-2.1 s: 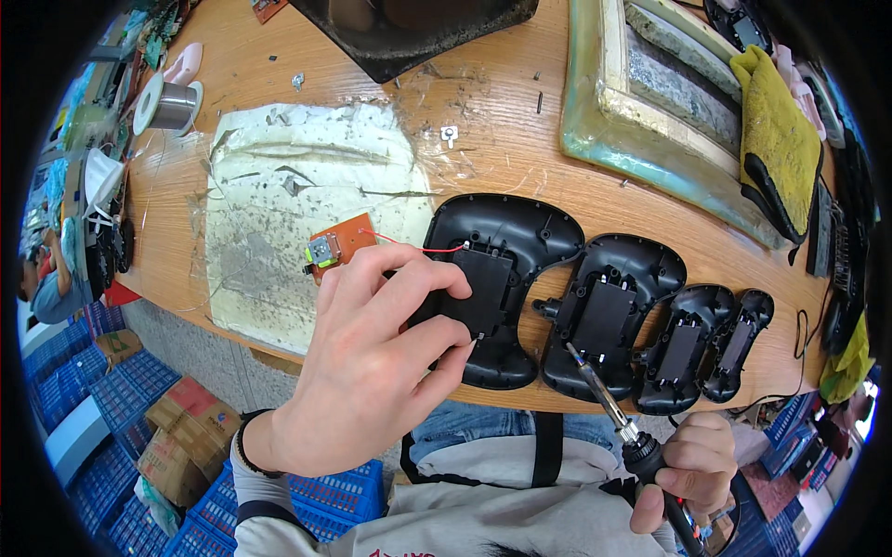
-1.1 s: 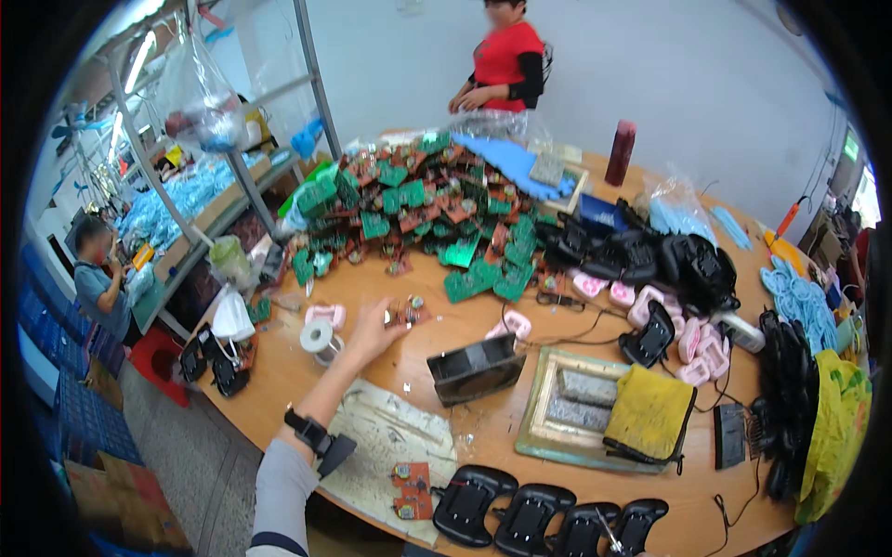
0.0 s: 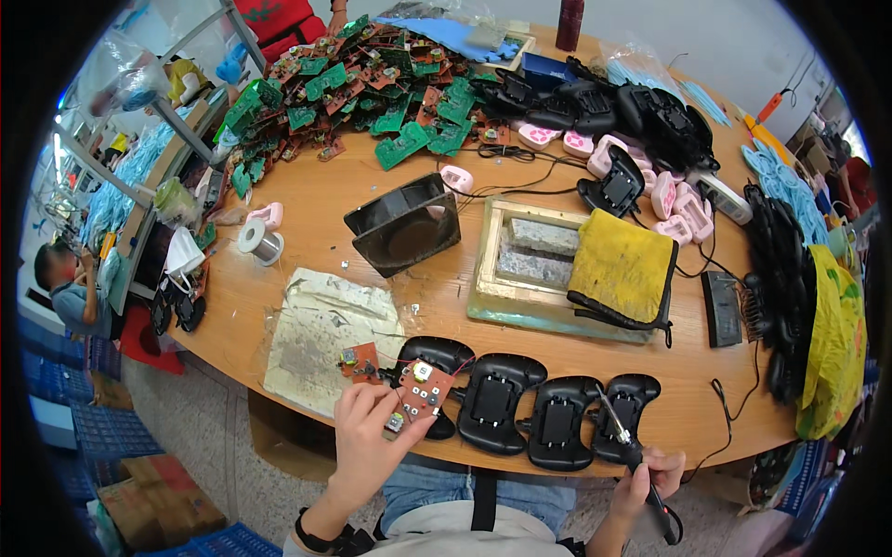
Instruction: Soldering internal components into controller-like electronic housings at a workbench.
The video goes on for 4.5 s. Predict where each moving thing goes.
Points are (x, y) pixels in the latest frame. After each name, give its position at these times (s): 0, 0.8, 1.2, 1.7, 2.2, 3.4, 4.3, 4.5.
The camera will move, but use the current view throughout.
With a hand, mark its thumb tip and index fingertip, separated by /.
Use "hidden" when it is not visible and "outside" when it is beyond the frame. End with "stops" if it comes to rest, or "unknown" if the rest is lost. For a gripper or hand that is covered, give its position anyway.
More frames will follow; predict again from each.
black soldering iron: (631, 454) (634, 457) (591, 444) (562, 425) (549, 413) (541, 410) (577, 437) (588, 445)
orange circuit board with wires: (418, 397) (451, 401) (446, 408) hidden hidden hidden hidden (429, 391)
left hand: (421, 424)/(400, 396) (471, 369)/(474, 368) (469, 379)/(465, 375) (469, 386)/(472, 377) (469, 386)/(471, 379) (467, 388)/(471, 377) (470, 387)/(475, 373) (414, 375)/(429, 358)
right hand: (644, 464)/(652, 466) (646, 468)/(653, 469) (598, 454)/(618, 443) (566, 442)/(587, 430) (551, 420)/(574, 422) (545, 421)/(568, 411) (594, 440)/(611, 436) (604, 449)/(621, 445)

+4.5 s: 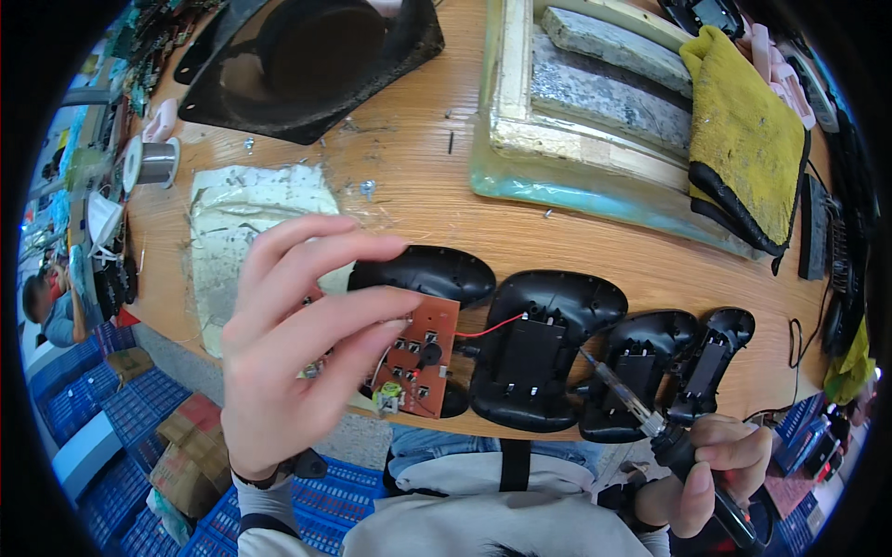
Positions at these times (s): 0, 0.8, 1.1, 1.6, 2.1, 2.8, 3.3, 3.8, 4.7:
black soldering iron: (673, 447) (658, 472) (661, 470) (663, 471) (640, 471) (618, 464) (606, 469) (614, 475) (684, 465)
orange circuit board with wires: (415, 354) (415, 354) (415, 354) (420, 333) (415, 321) (416, 305) (418, 303) (420, 305) (424, 343)
left hand: (375, 340)/(396, 310) (345, 361)/(348, 343) (372, 423)/(363, 412) (487, 415)/(503, 405) (490, 408)/(504, 399) (495, 405)/(500, 397) (493, 408)/(502, 398) (493, 405)/(501, 400) (500, 437)/(535, 397)
right hand: (698, 473)/(716, 454) (679, 500)/(696, 479) (685, 496)/(696, 477) (680, 500)/(698, 475) (652, 495)/(677, 471) (626, 489)/(650, 470) (610, 494)/(638, 479) (616, 501)/(646, 482) (699, 489)/(714, 474)

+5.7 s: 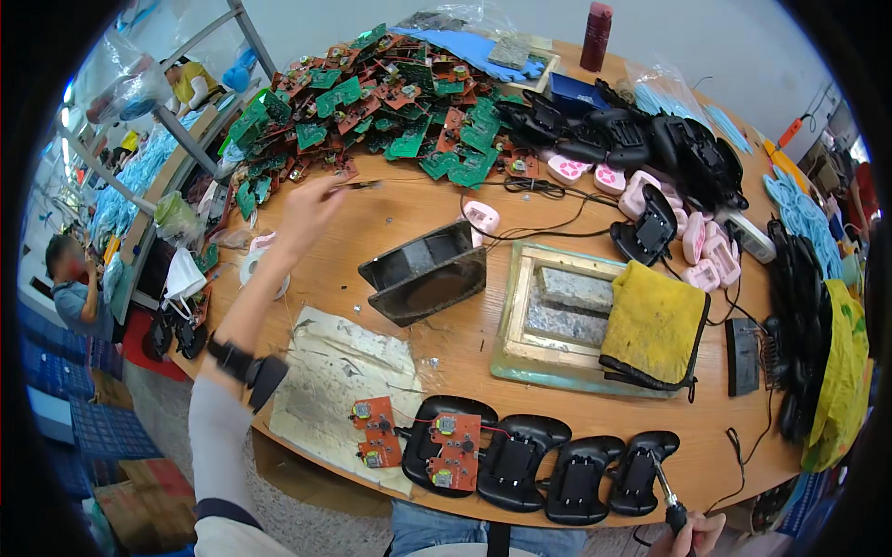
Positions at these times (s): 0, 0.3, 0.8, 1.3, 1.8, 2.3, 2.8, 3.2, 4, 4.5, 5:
black soldering iron: (676, 517) (682, 517) (672, 525) (670, 515) (658, 507) (641, 508) (623, 504) (620, 501) (629, 513) (638, 518) (648, 533)
orange circuit board with wires: (354, 184) (279, 290) (508, 472) (512, 480) (510, 483) (518, 458) hidden hidden hidden hidden (494, 466)
left hand: (343, 195)/(343, 177) (240, 275)/(246, 262) (534, 459)/(522, 445) (558, 448)/(564, 439) (553, 455)/(561, 446) (550, 471)/(559, 461) (551, 469)/(558, 461) (551, 470)/(559, 460) (551, 469)/(558, 460) (550, 470)/(560, 460) (512, 546)/(526, 534)
right hand: (690, 518)/(692, 532) (697, 521)/(698, 525) (687, 533)/(689, 533) (686, 521)/(693, 518) (670, 519)/(680, 502) (650, 518)/(663, 506) (627, 518)/(641, 506) (626, 512)/(638, 504) (632, 527)/(648, 517) (645, 531)/(661, 521) (654, 548)/(669, 537)

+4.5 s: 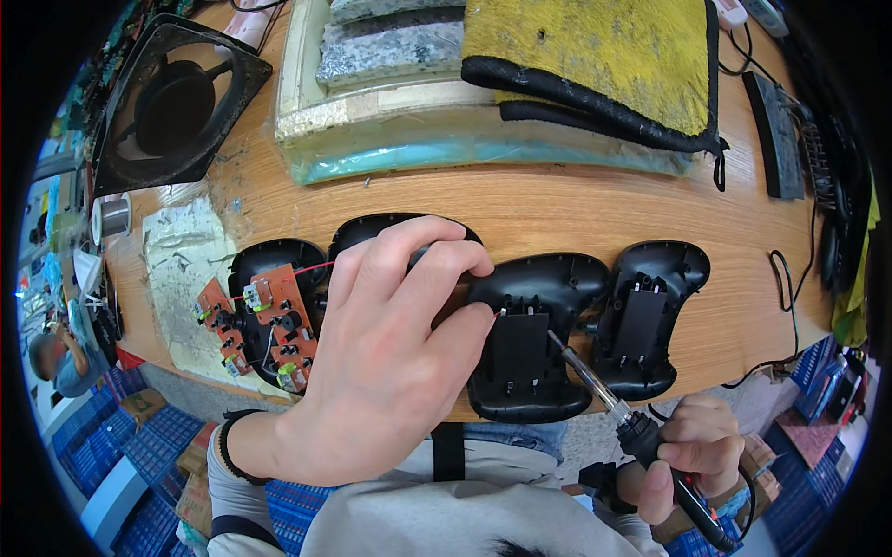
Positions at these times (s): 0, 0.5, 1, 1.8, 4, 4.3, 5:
black soldering iron: (640, 436) (658, 449) (656, 457) (633, 459) (750, 383) (739, 351) (734, 331)
orange circuit board with wires: hidden (380, 336) (385, 317) (372, 312) (377, 314) (382, 331) (382, 331)
left hand: (461, 337)/(472, 320) (439, 464)/(457, 444) (494, 435)/(512, 415) (493, 395)/(506, 385) (506, 392)/(514, 385) (457, 462)/(496, 409) (173, 65)/(159, 73)
right hand: (649, 469)/(681, 451) (666, 482)/(692, 462) (663, 485)/(691, 466) (637, 482)/(665, 464) (747, 419)/(753, 409) (739, 381)/(745, 373) (734, 338)/(736, 331)

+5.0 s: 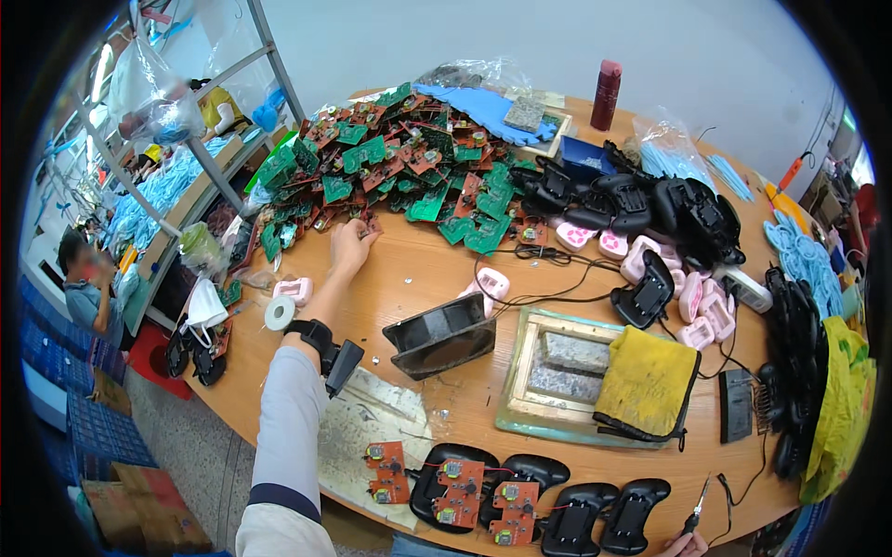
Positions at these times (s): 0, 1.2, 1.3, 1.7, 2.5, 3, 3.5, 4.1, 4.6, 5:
black soldering iron: (693, 522) (683, 536) (683, 537) (684, 536) (669, 541) (662, 538) (661, 534) (686, 543) (682, 544) (678, 554)
orange circuit board with wires: (367, 226) (585, 522) (585, 522) (582, 526) (587, 539) (584, 543) (586, 544) (585, 545) (585, 545) (584, 518)
left hand: (377, 235)/(362, 229) (602, 498)/(595, 478) (611, 487)/(605, 468) (620, 491)/(621, 484) (617, 500)/(624, 493) (611, 504)/(618, 495) (613, 503)/(620, 495) (612, 503)/(618, 495) (611, 503)/(623, 492) (562, 532)/(587, 519)
right hand: (692, 526)/(695, 522) (681, 550)/(686, 547) (681, 551)/(685, 548) (687, 550)/(689, 548) (670, 553)/(687, 542) (663, 548)/(676, 541) (664, 545)/(678, 539) (693, 552)/(702, 550) (693, 549)/(700, 547) outside

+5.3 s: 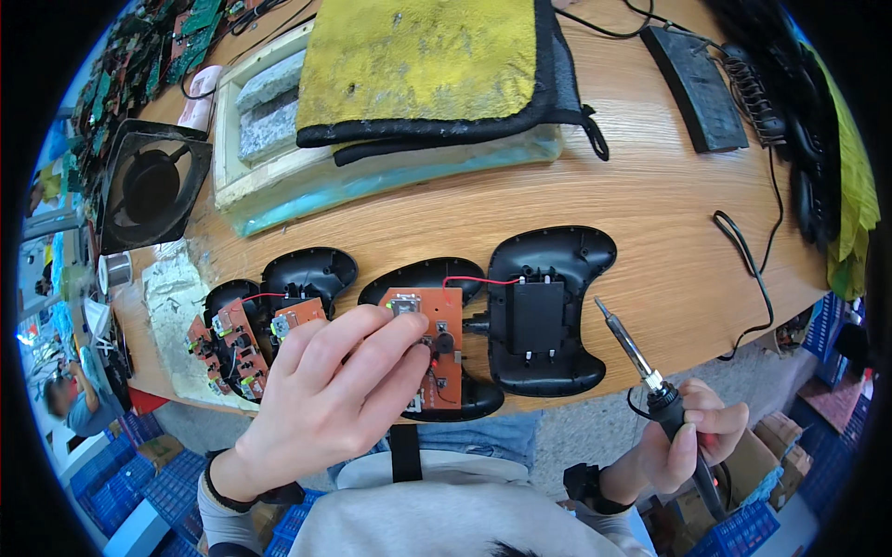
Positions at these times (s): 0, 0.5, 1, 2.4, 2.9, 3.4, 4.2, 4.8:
black soldering iron: (665, 404) (665, 424) (659, 423) (628, 437) (623, 434) (621, 436) (667, 427) (689, 333)
orange circuit board with wires: (429, 348) (420, 347) (415, 334) (407, 308) stops
left hand: (384, 378)/(407, 356) (396, 406)/(412, 395) (470, 407)/(477, 391) (519, 370)/(523, 360) stops
right hand: (689, 424)/(702, 418) (690, 444)/(700, 437) (679, 450)/(692, 439) (633, 460)/(655, 442) (626, 458)/(649, 442) (624, 459)/(646, 444) (675, 452)/(697, 435) (687, 377)/(705, 360)

